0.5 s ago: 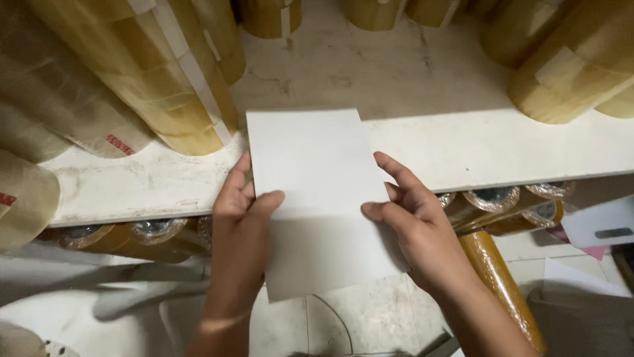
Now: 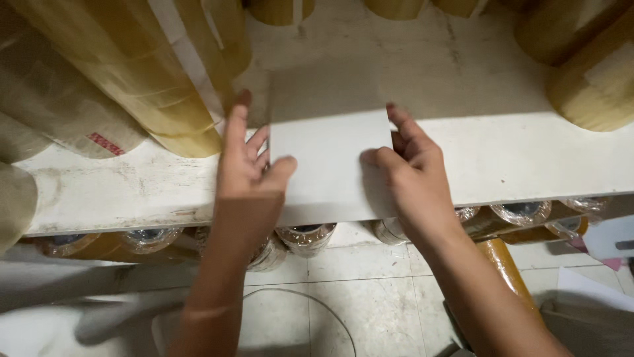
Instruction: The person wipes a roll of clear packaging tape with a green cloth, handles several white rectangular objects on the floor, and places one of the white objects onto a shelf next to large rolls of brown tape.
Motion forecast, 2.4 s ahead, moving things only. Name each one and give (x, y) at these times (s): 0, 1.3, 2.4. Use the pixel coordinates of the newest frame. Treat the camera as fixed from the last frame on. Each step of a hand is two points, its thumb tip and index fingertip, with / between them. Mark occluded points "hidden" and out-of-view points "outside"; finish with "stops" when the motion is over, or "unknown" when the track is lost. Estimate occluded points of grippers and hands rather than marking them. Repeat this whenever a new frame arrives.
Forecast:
white rectangular paper pad: (330, 142) (322, 138) (315, 135)
left hand: (289, 165)/(242, 112) (320, 220)/(306, 169) (316, 216)/(317, 168)
right hand: (370, 158)/(387, 113) (353, 167)/(386, 117) (348, 176)/(357, 130)

